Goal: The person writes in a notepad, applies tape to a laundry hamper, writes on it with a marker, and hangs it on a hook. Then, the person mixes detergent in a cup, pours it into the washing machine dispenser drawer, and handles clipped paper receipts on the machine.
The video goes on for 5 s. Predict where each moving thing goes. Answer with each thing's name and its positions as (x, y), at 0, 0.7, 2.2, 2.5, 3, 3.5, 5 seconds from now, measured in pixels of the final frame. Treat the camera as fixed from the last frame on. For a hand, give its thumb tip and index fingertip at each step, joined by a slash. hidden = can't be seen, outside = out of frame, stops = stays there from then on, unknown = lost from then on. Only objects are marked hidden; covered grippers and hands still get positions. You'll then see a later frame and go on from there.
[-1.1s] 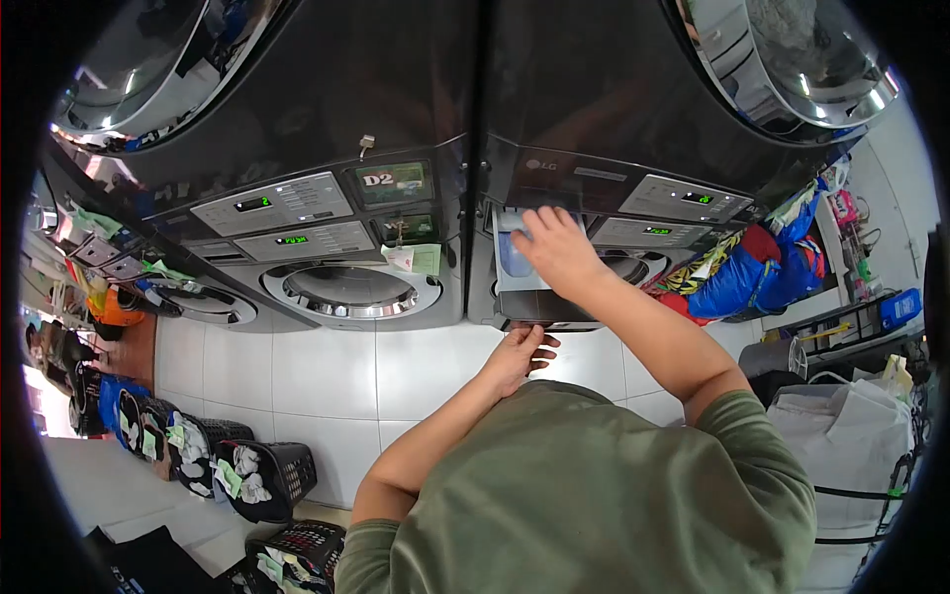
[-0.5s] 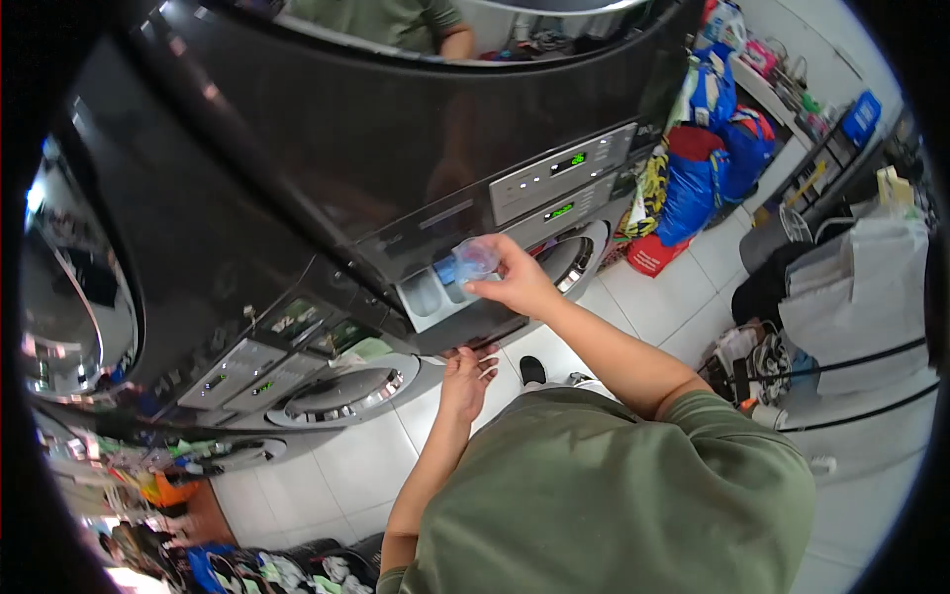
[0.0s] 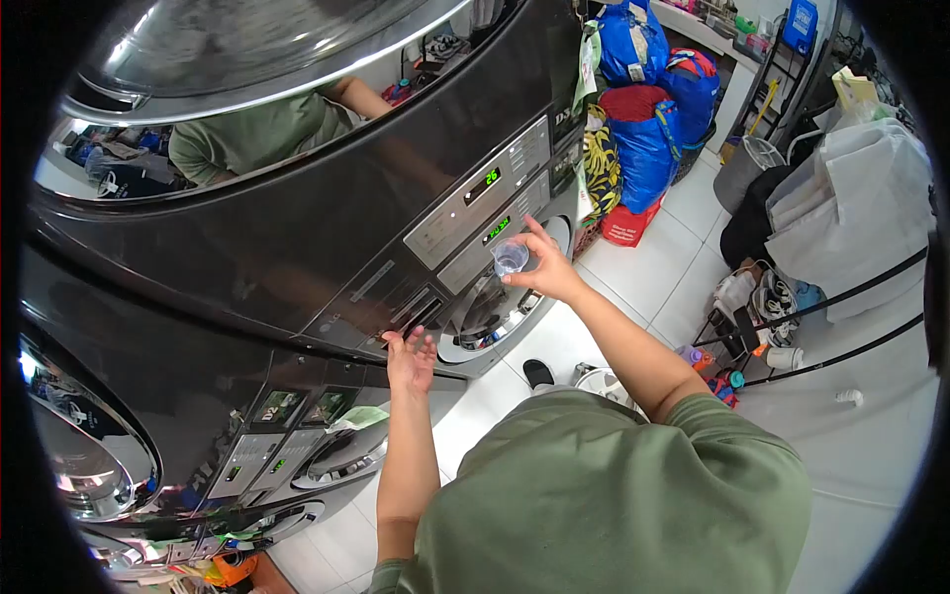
small clear plastic cup: (511, 258) (508, 262) (705, 196) (711, 193) (693, 120) (732, 81) hidden
clipped green and white receipts: (583, 200) (583, 200) (596, 187) (601, 193) (577, 188) stops
left hand: (386, 330)/(404, 326) (445, 480)/(445, 472) (588, 188)/(585, 188) (596, 193)/(591, 192) (603, 276)/(590, 279) (624, 156)/(615, 158) (693, 145)/(686, 151)
right hand: (508, 280)/(511, 243) (506, 281)/(507, 248) (709, 210)/(700, 186) (714, 207)/(706, 184) (690, 130)/(692, 114) (724, 82)/(732, 78) (745, 33)/(749, 30)

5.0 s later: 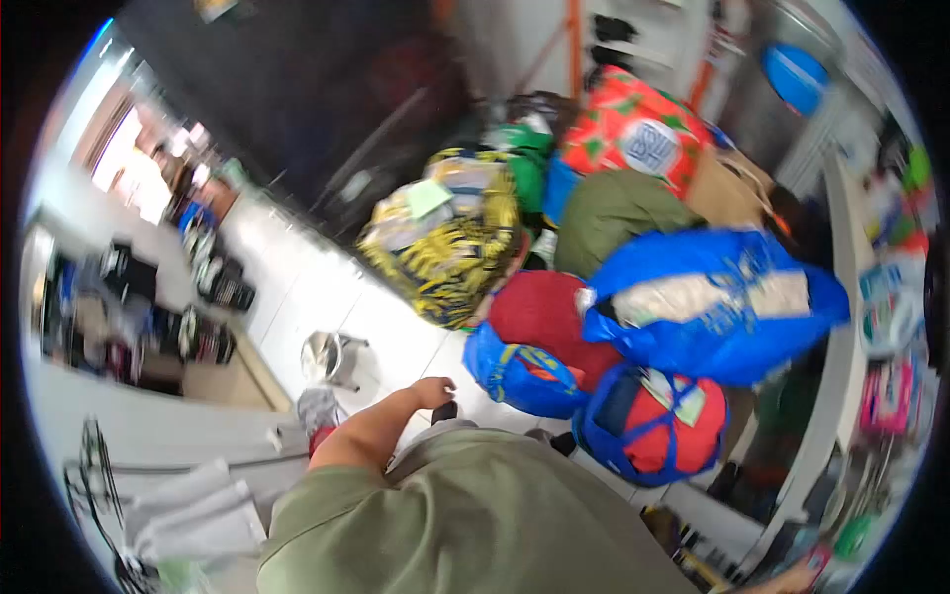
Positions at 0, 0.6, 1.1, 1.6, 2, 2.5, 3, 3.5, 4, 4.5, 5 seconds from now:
left hand: (451, 398)/(451, 390) (359, 389)/(362, 388) (331, 396)/(334, 395) (304, 374)/(308, 376) (278, 360)/(283, 363) (232, 321)/(237, 322) (215, 341)/(218, 345) (196, 313)/(204, 318) (172, 300)/(178, 306) (193, 304)/(201, 304) (198, 215)/(199, 206)
right hand: (813, 547)/(819, 556) (497, 374)/(515, 360) (427, 323)/(437, 313) (382, 290)/(388, 285) (338, 288)/(344, 286) (288, 276)/(293, 278) (243, 260)/(248, 264) (233, 256)/(237, 258) (211, 273)/(217, 273) (223, 302)/(231, 303) (216, 266)/(223, 267)

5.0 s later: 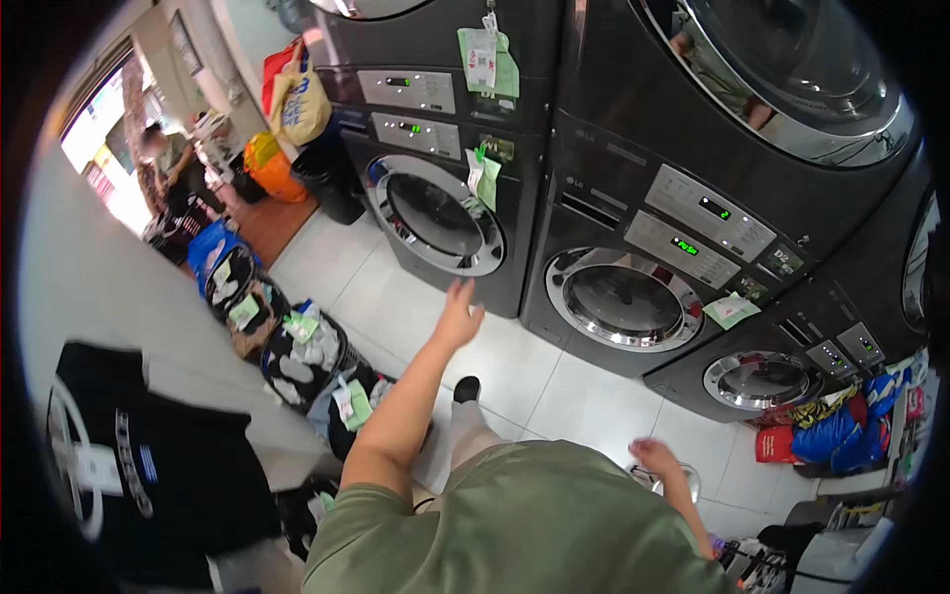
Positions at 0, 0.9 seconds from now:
left hand: (481, 311)/(471, 281) (461, 213)/(463, 180)
right hand: (628, 451)/(633, 446) (479, 197)/(478, 199)

